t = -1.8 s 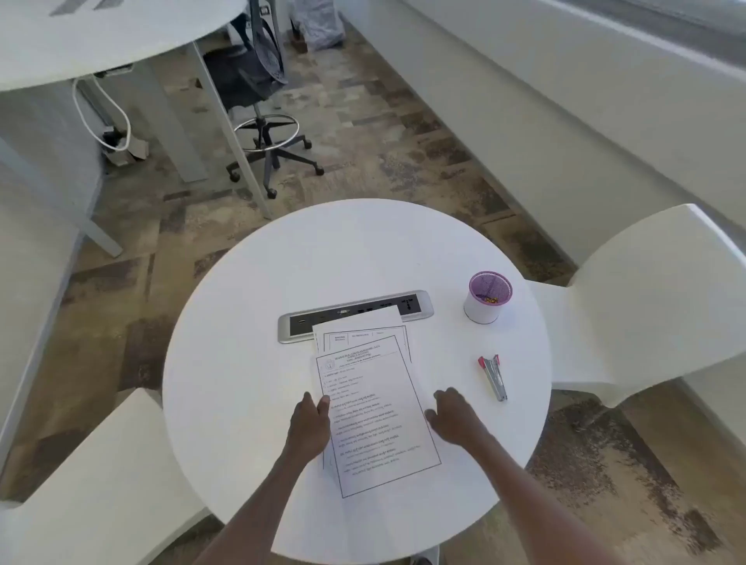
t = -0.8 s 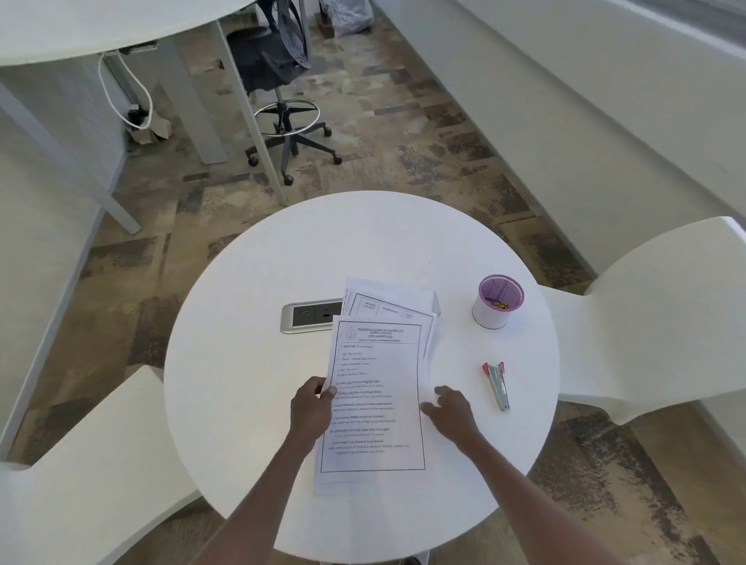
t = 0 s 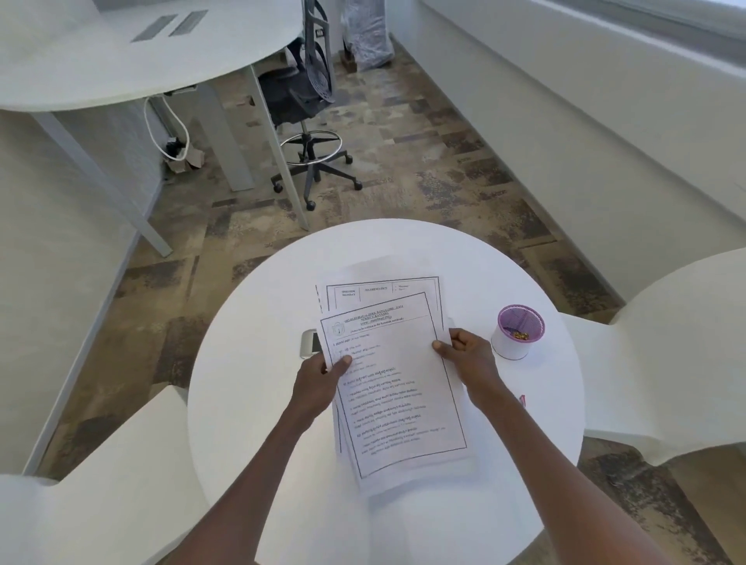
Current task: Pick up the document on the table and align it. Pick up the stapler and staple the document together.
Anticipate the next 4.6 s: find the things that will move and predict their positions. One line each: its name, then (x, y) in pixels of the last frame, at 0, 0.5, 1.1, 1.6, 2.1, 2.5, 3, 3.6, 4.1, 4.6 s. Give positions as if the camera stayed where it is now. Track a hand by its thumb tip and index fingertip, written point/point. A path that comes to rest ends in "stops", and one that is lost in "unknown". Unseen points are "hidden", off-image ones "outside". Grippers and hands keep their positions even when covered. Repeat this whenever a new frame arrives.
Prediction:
stack of printed white papers: (394, 375) (381, 329) (384, 324) (383, 343) (378, 347) (368, 344) (371, 349) (377, 370) (374, 375) (374, 377)
small silver and red stapler: (522, 402) (522, 402) (522, 402) (522, 402) (522, 402) (522, 402) (522, 402) (522, 411) (521, 418) (514, 409)
left hand: (347, 356)/(350, 353) (342, 336)/(338, 333) (336, 307)/(334, 317) (373, 334)/(374, 337) (358, 376)/(355, 357) (338, 363)/(358, 369) (369, 364)/(358, 354) (376, 373)/(363, 378) (380, 380)/(370, 378) (381, 382)/(370, 380)
right hand: (434, 347)/(434, 343) (432, 329)/(431, 325) (438, 308)/(437, 299) (375, 318)/(374, 344) (378, 344)/(393, 340) (371, 342)/(387, 328) (382, 358)/(394, 340) (479, 396)/(479, 393) (522, 441)/(534, 444) (520, 421)/(520, 425)

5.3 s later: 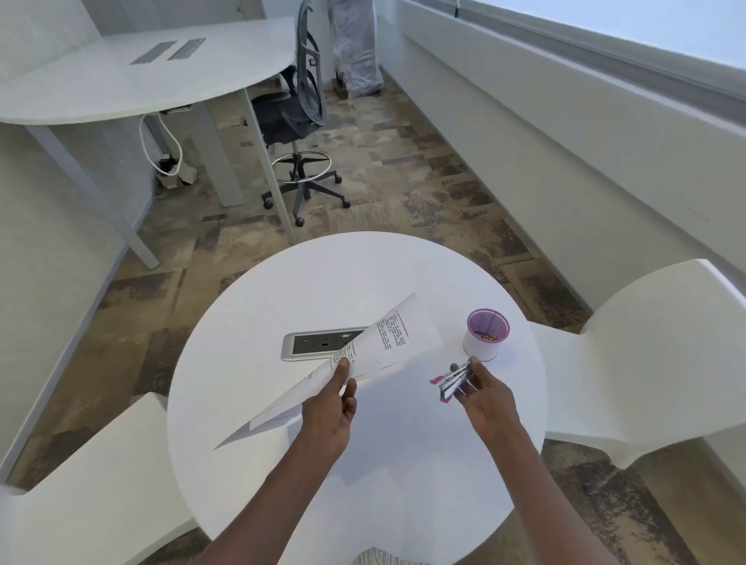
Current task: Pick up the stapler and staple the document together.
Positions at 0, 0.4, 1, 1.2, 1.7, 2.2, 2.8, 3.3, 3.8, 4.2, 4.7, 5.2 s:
stack of printed white papers: (347, 361) (342, 353) (329, 338) (326, 335) (344, 321) (358, 305) (362, 290) (358, 318) (374, 309) (348, 331) (350, 316) (347, 317)
small silver and red stapler: (453, 381) (438, 384) (395, 350) (382, 341) (390, 330) (396, 323) (413, 327) (426, 319) (417, 330) (400, 333) (419, 325) (414, 317)
left hand: (352, 363)/(343, 367) (347, 351)/(342, 349) (340, 331)/(338, 328) (346, 323)/(335, 324) (365, 317)/(357, 306) (367, 316)/(373, 311) (371, 311)/(366, 302) (383, 306)/(372, 293) (382, 310)/(375, 302) (376, 314)/(372, 309) (364, 306)/(352, 295) (358, 308)/(351, 301)
right hand: (469, 363)/(464, 365) (437, 360)/(430, 362) (396, 337)/(389, 346) (382, 343)/(380, 341) (387, 327)/(382, 319) (391, 318)/(390, 337) (406, 312)/(394, 316) (415, 317)/(408, 301) (410, 330)/(407, 302) (406, 341)/(391, 314) (404, 317)/(414, 317) (390, 308)/(400, 310)

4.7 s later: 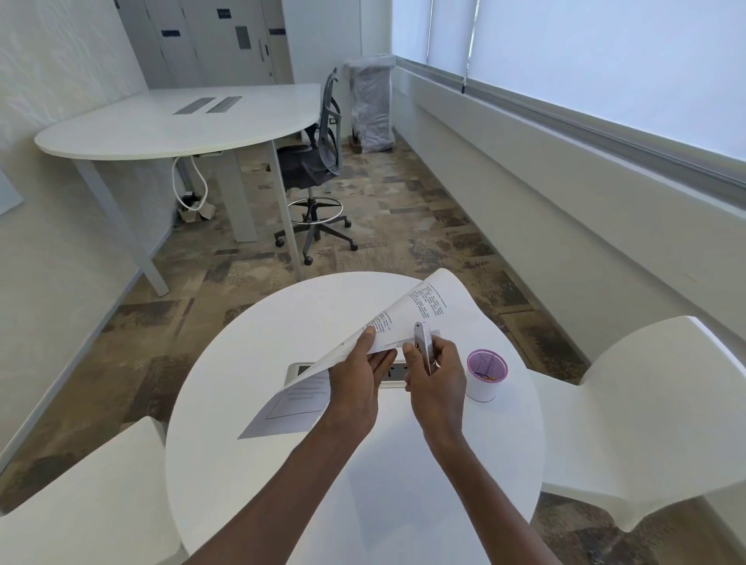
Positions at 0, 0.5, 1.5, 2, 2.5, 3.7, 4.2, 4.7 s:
stack of printed white papers: (359, 340) (356, 341) (342, 309) (328, 325) (325, 352) (355, 321) (352, 314) (357, 319)
small silver and red stapler: (423, 347) (421, 340) (385, 309) (366, 305) (350, 320) (385, 289) (385, 286) (379, 287)
left hand: (373, 332)/(362, 322) (367, 333)/(361, 328) (341, 331)/(342, 319) (317, 302)/(321, 290) (318, 299)/(325, 307) (367, 278)/(371, 267) (364, 278)/(369, 269) (356, 279)/(360, 273)
right hand: (409, 343)/(417, 345) (396, 335)/(406, 338) (360, 301)/(377, 306) (336, 295)/(361, 299) (341, 314)/(342, 316) (376, 290)/(381, 270) (370, 286)/(377, 269) (365, 287)/(371, 270)

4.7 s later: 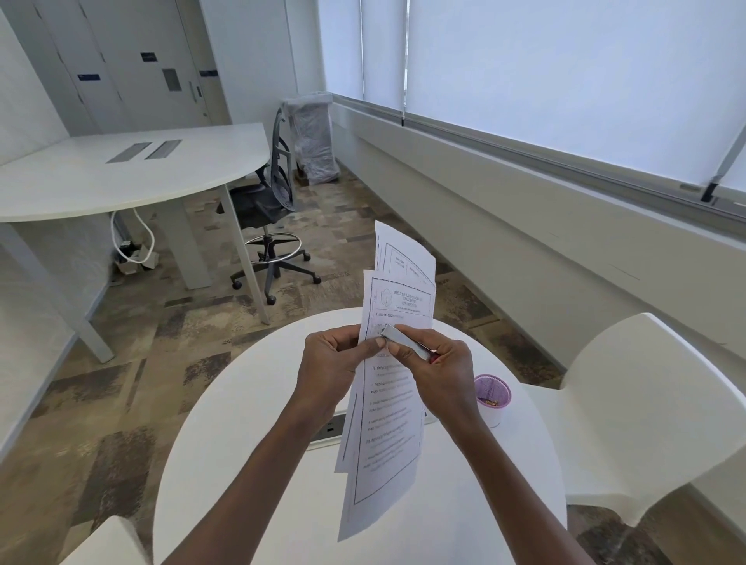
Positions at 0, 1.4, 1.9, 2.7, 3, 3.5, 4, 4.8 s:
stack of printed white papers: (388, 379) (387, 385) (377, 394) (377, 422) (360, 427) (337, 501) (384, 524) (389, 524)
small silver and red stapler: (406, 341) (411, 339) (404, 348) (398, 373) (403, 410) (361, 489) (424, 499) (428, 492)
left hand: (381, 336)/(381, 328) (389, 336)/(393, 326) (376, 331)/(385, 336) (369, 357)/(370, 366) (359, 366)/(360, 377) (359, 436)/(358, 450) (395, 474)/(393, 478) (411, 479)/(414, 484)
right hand: (391, 343)/(394, 325) (398, 343)/(397, 324) (395, 349)/(393, 331) (383, 377)/(383, 357) (398, 403)/(397, 407) (356, 472)/(341, 477) (419, 487)/(413, 495) (426, 483)/(435, 496)

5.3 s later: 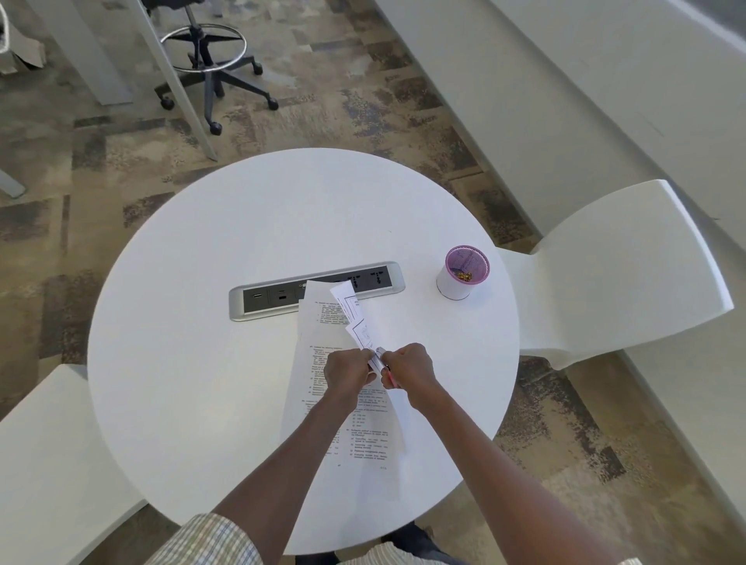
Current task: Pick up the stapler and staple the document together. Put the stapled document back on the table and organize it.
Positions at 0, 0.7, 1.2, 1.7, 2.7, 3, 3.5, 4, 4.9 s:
stack of printed white papers: (344, 390) (338, 389) (338, 390) (337, 387) (335, 399) (331, 403) (328, 405) (331, 395) (262, 382)
small silver and red stapler: (386, 367) (382, 367) (381, 370) (381, 368) (380, 374) (387, 380) (410, 386) (427, 353) (441, 362)
left hand: (371, 355)/(375, 359) (364, 359)/(369, 371) (371, 362)/(372, 364) (373, 366)/(371, 367) (370, 371)/(367, 376) (367, 373)/(363, 381) (355, 375)/(352, 380) (327, 360)/(317, 377) (201, 346)/(213, 339)
right hand: (385, 355)/(395, 369) (384, 364)/(376, 365) (381, 363)/(376, 365) (379, 357)/(379, 364) (387, 370)/(396, 384) (388, 372)/(391, 392) (412, 378)/(407, 382) (441, 369)/(438, 347) (304, 364)/(294, 363)

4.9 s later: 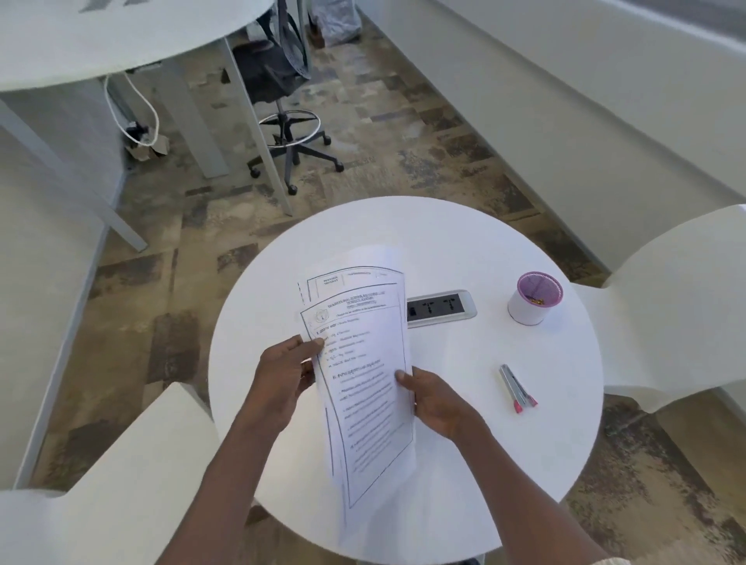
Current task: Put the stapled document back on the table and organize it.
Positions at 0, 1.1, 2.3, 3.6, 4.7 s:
left hand: (322, 344)/(330, 339) (326, 380)/(321, 385) (439, 362)/(429, 339) (444, 354)/(440, 335) (444, 354)/(440, 336)
right hand: (395, 372)/(384, 373) (426, 406)/(426, 392) (479, 392)/(476, 397) (498, 378)/(486, 377) (554, 288)/(550, 290)

